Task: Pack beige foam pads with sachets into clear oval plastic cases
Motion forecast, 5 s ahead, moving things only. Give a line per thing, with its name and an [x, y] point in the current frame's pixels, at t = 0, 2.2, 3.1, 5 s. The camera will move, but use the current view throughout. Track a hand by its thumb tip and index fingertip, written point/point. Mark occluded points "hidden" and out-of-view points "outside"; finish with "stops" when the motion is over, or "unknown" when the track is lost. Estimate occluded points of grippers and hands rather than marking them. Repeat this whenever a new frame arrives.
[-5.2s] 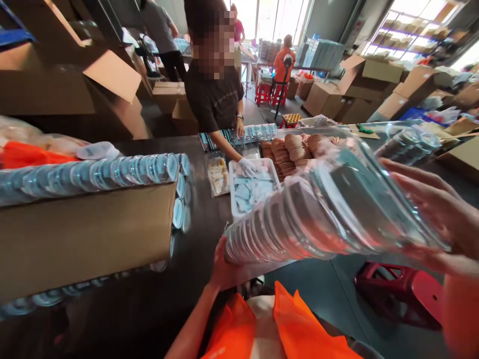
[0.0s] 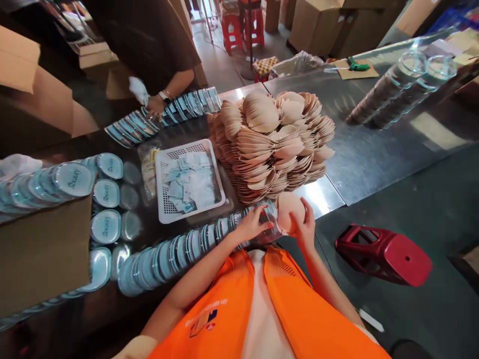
stack of clear oval plastic cases: [196, 247] [198, 242] [202, 240] [198, 239]
left hand: [271, 221]/[269, 207] [277, 192]/[270, 173] [254, 226]/[253, 205] [255, 213]/[254, 199]

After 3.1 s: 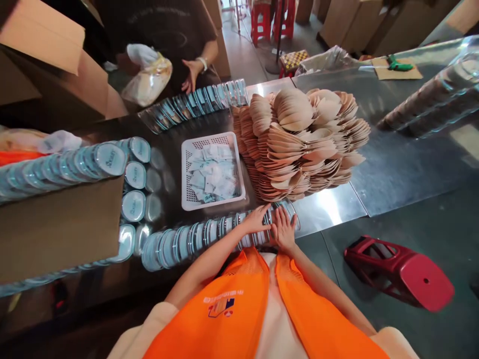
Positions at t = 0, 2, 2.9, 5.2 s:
stack of clear oval plastic cases: [221, 233] [220, 234] [209, 236] [212, 232]
left hand: [270, 226]/[271, 205] [278, 215]/[277, 201] [258, 226]/[259, 212] unknown
right hand: [273, 225]/[273, 210] [299, 208]/[305, 193] [276, 198]/[269, 188] [244, 239]/[244, 226]

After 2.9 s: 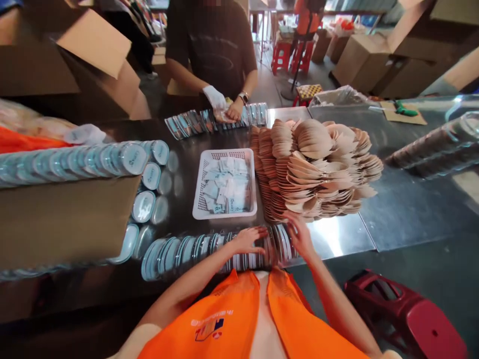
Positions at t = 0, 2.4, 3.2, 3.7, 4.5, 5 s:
stack of clear oval plastic cases: [221, 251] [224, 247] [221, 251] [238, 251] stops
beige foam pad: hidden hidden hidden [302, 164] [306, 201] [291, 219]
right hand: [289, 220]/[283, 209] [251, 258]/[252, 244] [260, 261]/[261, 247] [306, 173]/[307, 171] [318, 229]/[318, 226] [299, 225]/[304, 212]

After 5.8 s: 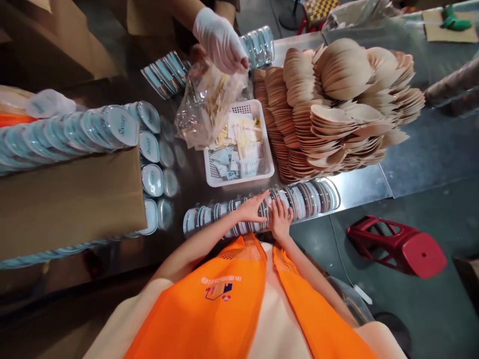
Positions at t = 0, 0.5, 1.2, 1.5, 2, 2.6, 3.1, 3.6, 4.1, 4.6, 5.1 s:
beige foam pad: hidden hidden hidden hidden hidden [290, 256] [280, 269] [285, 240] hidden hidden hidden
white sachet: hidden hidden hidden hidden hidden [306, 273] [300, 261] [293, 251] hidden hidden hidden
left hand: [265, 220]/[270, 192] [263, 220]/[267, 207] [265, 220]/[267, 213] [266, 220]/[268, 210] [264, 221]/[268, 211] [266, 224]/[271, 221] [268, 227]/[273, 225] [269, 224]/[266, 223] [270, 221]/[265, 223] [270, 209]/[277, 196] [263, 176]/[264, 174]
right hand: [271, 214]/[271, 201] [273, 219]/[271, 215] [272, 228]/[272, 226] [273, 229]/[268, 231] [269, 228]/[271, 221] [298, 267]/[294, 262] [284, 282]/[282, 252] [283, 248]/[290, 233] [271, 225]/[274, 215] [277, 230]/[270, 220] [326, 123]/[326, 122]

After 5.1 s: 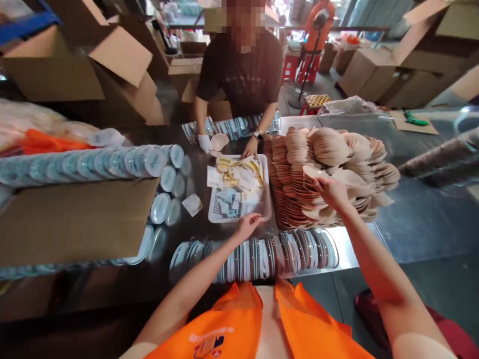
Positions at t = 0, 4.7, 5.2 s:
beige foam pad: hidden [337, 193] [270, 250]
white sachet: hidden [225, 187] [251, 229]
left hand: [258, 218]/[259, 216] [236, 187]/[234, 189] [260, 223]/[266, 228]
right hand: [313, 181]/[314, 180] [335, 204]/[337, 202] [277, 265]/[274, 270]

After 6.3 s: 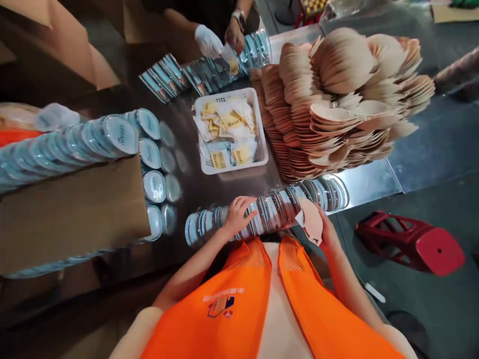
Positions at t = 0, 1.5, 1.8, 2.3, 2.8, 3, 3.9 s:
beige foam pad: hidden [338, 110] [338, 110] [342, 111] [305, 181] [276, 218] [277, 234]
yellow and white sachet: hidden hidden hidden hidden [227, 155] [261, 194] [263, 239]
left hand: [259, 210]/[258, 199] [258, 220]/[257, 226] [266, 228]/[268, 210] [257, 175]/[255, 166] [236, 151]/[238, 156] [258, 188]/[257, 194] [240, 233]/[247, 228]
right hand: [318, 207]/[308, 202] [262, 223]/[261, 221] [271, 218]/[266, 215] [329, 110]/[336, 112] [317, 212]/[321, 212] [285, 239]/[285, 239] [281, 229]/[279, 217]

